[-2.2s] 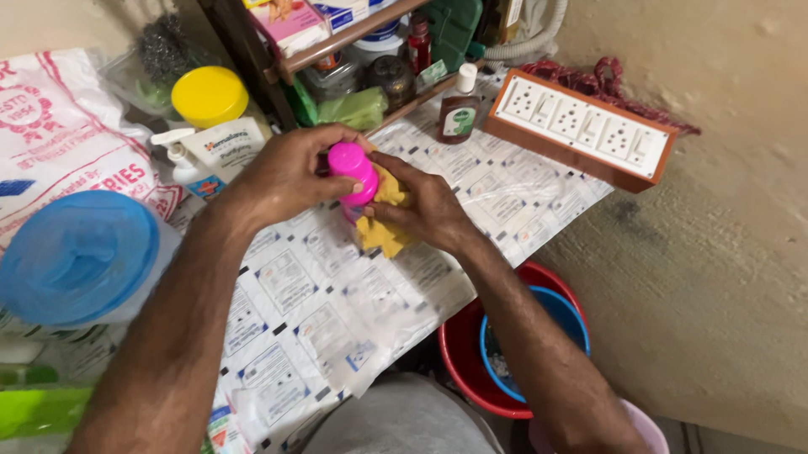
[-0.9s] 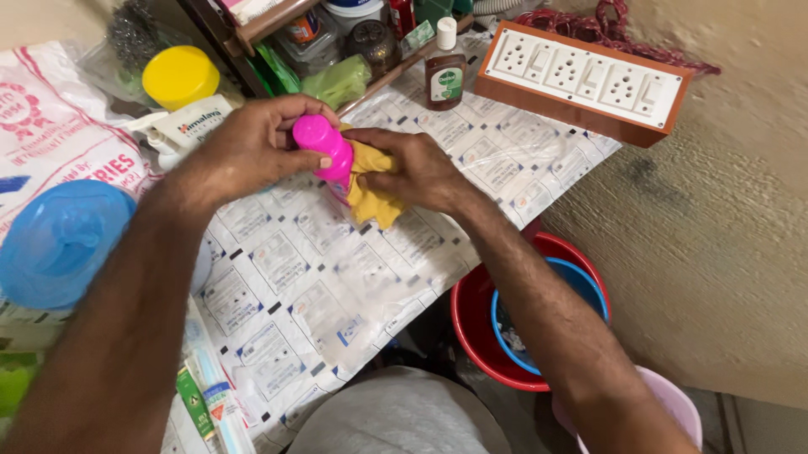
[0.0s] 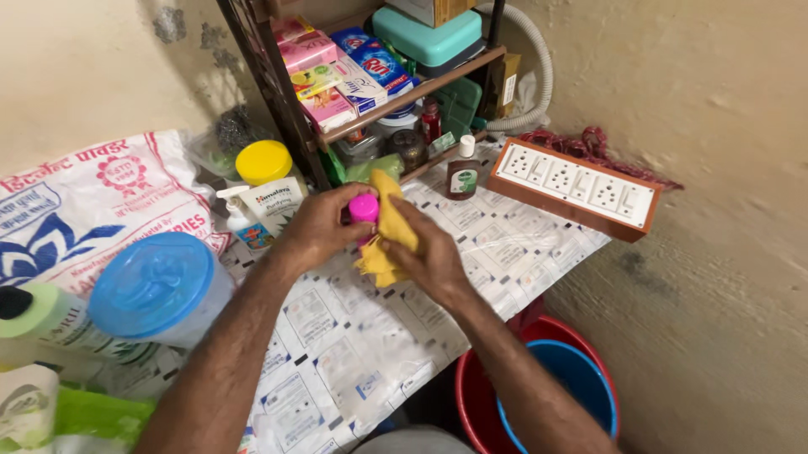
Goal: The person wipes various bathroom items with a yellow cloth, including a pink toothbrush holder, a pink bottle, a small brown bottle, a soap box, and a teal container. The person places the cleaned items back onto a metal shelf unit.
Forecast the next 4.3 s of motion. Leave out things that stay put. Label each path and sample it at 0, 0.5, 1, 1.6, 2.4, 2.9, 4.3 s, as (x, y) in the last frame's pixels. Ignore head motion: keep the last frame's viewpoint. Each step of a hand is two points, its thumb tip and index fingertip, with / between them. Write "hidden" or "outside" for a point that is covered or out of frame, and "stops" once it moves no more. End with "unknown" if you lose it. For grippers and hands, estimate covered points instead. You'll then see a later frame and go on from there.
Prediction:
yellow cloth: (389, 233) (378, 236) (389, 253) (359, 195) (389, 240) (391, 233) (393, 53)
pink bottle: (365, 217) (356, 220) (364, 230) (362, 249) (360, 233) (357, 227) outside
left hand: (375, 231)/(378, 195) (368, 229)/(360, 197) (364, 234)/(362, 203) (366, 230)/(362, 208) (368, 236)/(363, 208) (376, 243)/(357, 213) outside
right hand: (385, 247)/(395, 200) (383, 247)/(379, 205) (392, 241)/(387, 206) (385, 228)/(371, 182) (389, 227)/(398, 216) (392, 252)/(404, 204) (378, 28)/outside

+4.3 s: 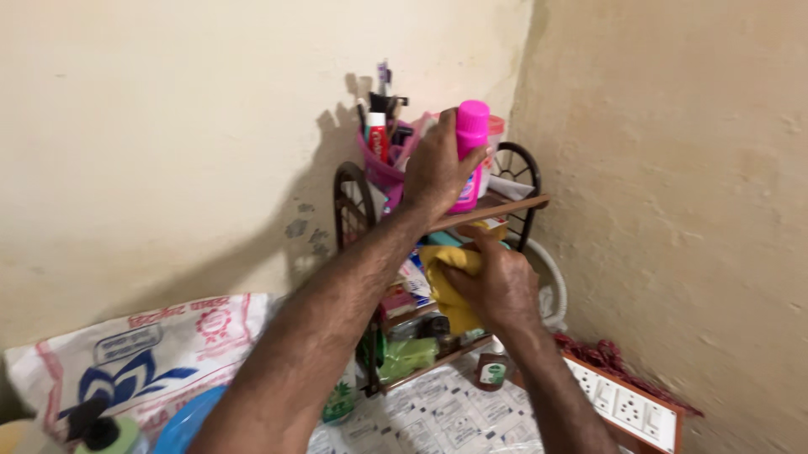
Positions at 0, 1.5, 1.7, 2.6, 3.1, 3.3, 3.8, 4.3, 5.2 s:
yellow cloth: (449, 280) (452, 268) (457, 275) (470, 277) (426, 272) (425, 274) (432, 266) (430, 260) (407, 258)
pink bottle: (470, 158) (431, 162) (447, 164) (446, 168) (405, 173) (400, 179) (403, 181) (411, 180) (401, 177)
pink toothbrush holder basket: (385, 166) (385, 166) (385, 166) (385, 166) (385, 166) (375, 176) (376, 181) (379, 187) (435, 174)
left hand: (488, 147)/(458, 112) (435, 186)/(410, 170) (444, 190)/(426, 167) (448, 198)/(426, 176) (400, 205)/(390, 190) (371, 177)/(373, 169) (362, 148)/(357, 174) (370, 150)/(365, 165) (384, 155)/(372, 173)
right hand: (442, 265)/(462, 226) (439, 248)/(446, 188) (441, 256)/(457, 194) (454, 260)/(457, 214) (418, 256)/(423, 199) (419, 263)/(422, 211) (396, 202)/(424, 198) (402, 209)/(424, 198) (380, 208)/(420, 176)

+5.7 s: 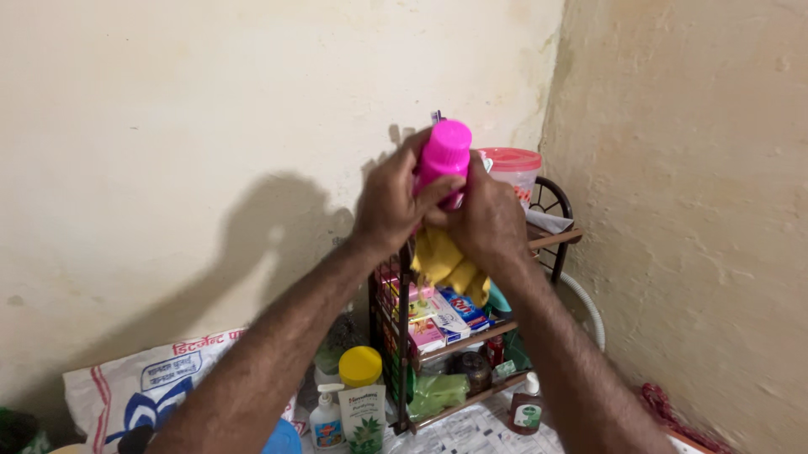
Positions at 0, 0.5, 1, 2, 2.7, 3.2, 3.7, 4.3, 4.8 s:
yellow cloth: (447, 265) (446, 286) (422, 308) (534, 348) (555, 447) (532, 446) outside outside outside
pink bottle: (443, 166) (375, 141) (382, 186) (391, 186) (402, 213) stops
small brown Dettol bottle: (526, 409) (526, 409) (526, 409) (526, 409) (526, 409) (487, 433) (455, 453) (441, 452) (433, 447)
pink toothbrush holder basket: (467, 204) (460, 199) (450, 212) (447, 225) stops
left hand: (457, 181)/(445, 131) (386, 116)/(361, 109) (394, 167)/(373, 166) (397, 173)/(385, 165) (500, 291)/(492, 234) outside/(482, 415) outside outside outside/(434, 453)
right hand: (425, 207)/(458, 165) (413, 257)/(415, 205) (396, 272)/(413, 245) (510, 298)/(511, 271) (535, 407)/(531, 363) (511, 404)/(513, 385) (492, 446)/(488, 414) (472, 450)/(471, 433) (460, 446)/(460, 424)

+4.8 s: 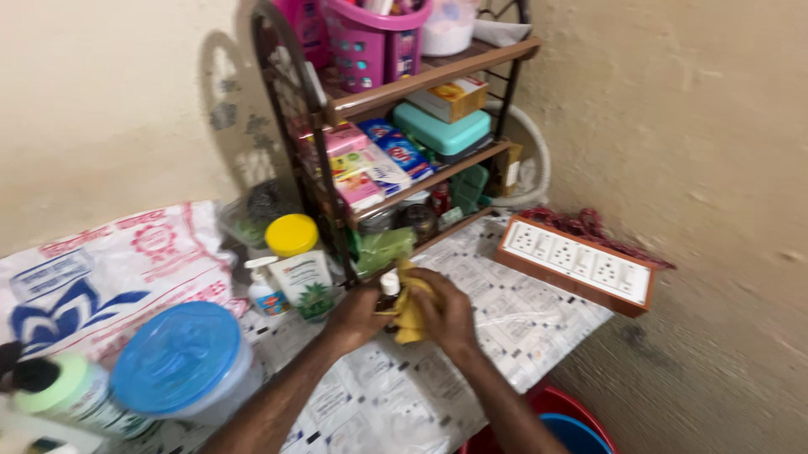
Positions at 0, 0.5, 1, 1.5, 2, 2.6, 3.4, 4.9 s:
yellow cloth: (412, 306) (395, 281) (412, 298) (439, 268) (382, 295) (402, 279) (382, 300) (417, 288)
small brown Dettol bottle: (388, 295) (356, 261) (379, 261) (383, 283) (370, 256) (392, 249) (362, 240) (392, 248)
left hand: (393, 313)/(389, 299) (373, 272)/(367, 274) (379, 250)/(373, 228) (380, 257)/(398, 240) (355, 243)/(399, 231) (377, 239)/(418, 234) (356, 211)/(367, 199) (371, 216)/(398, 211)
right hand: (413, 290)/(412, 271) (394, 285)/(408, 248) (415, 289)/(417, 268) (453, 267)/(451, 239) (384, 306)/(379, 273) (404, 262)/(401, 231) (378, 306)/(387, 251) (414, 316)/(405, 294)

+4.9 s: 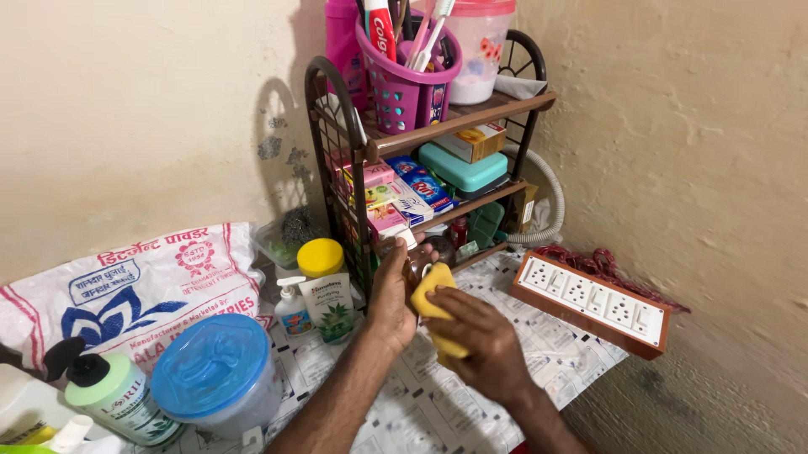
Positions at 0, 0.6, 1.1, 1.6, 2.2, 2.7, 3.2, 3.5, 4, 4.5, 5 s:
yellow cloth: (438, 309) (452, 282) (442, 319) (460, 288) (450, 271) (446, 307) (417, 177) (398, 164) (406, 176) (419, 185) (416, 203)
small brown Dettol bottle: (414, 271) (427, 277) (408, 269) (416, 276) (427, 256) (355, 70) (340, 9) (344, 41) (346, 53) (384, 88) (378, 91)
left hand: (398, 240)/(421, 237) (413, 248)/(435, 245) (374, 227)/(410, 229) (406, 237)/(426, 228) (410, 223)/(443, 211) (280, 16)/outside outside outside (342, 12)/(343, 24) (398, 45)/(374, 42) (391, 65)/(360, 65)
right hand: (434, 336)/(427, 314) (455, 299)/(448, 261) (430, 303)/(442, 264) (453, 280)/(453, 240) (452, 277)/(446, 232) (443, 278)/(438, 263) (401, 149)/(403, 103) (386, 136)/(383, 78) (391, 148)/(396, 96) (410, 166)/(414, 97) (401, 179)/(401, 113)

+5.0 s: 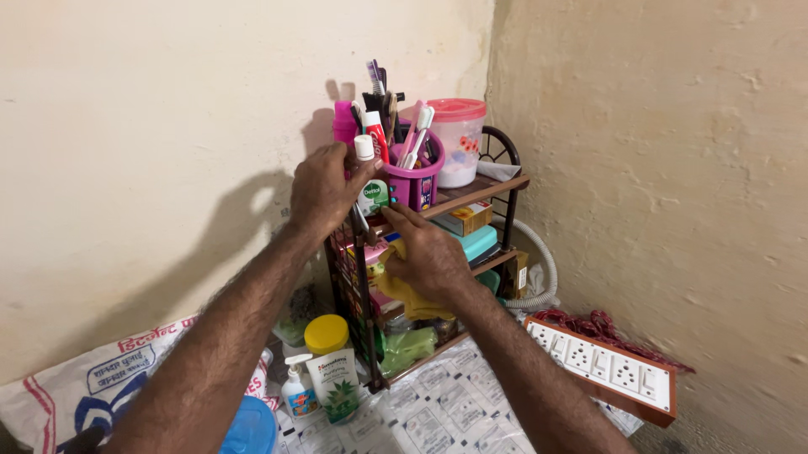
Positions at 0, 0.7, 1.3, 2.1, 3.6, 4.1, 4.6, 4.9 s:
yellow cloth: (407, 284) (402, 286) (406, 300) (449, 332) (479, 261) (523, 374) (491, 370) (415, 416)
white and orange Pears soap box: (467, 217) (467, 217) (467, 217) (467, 217) (461, 220) (482, 334) (430, 411) (405, 412)
left hand: (380, 167)/(354, 167) (389, 185)/(357, 165) (390, 189)/(352, 157) (421, 305)/(416, 268) (428, 280)/(406, 241) (448, 367)/(442, 297) (414, 447)/(396, 375) outside/(383, 382)
right hand: (392, 263)/(389, 206) (392, 268)/(388, 210) (400, 284)/(390, 215) (440, 300)/(442, 281) (460, 241)/(477, 209) (490, 368)/(489, 314) (477, 360)/(476, 334) (407, 441)/(398, 399)

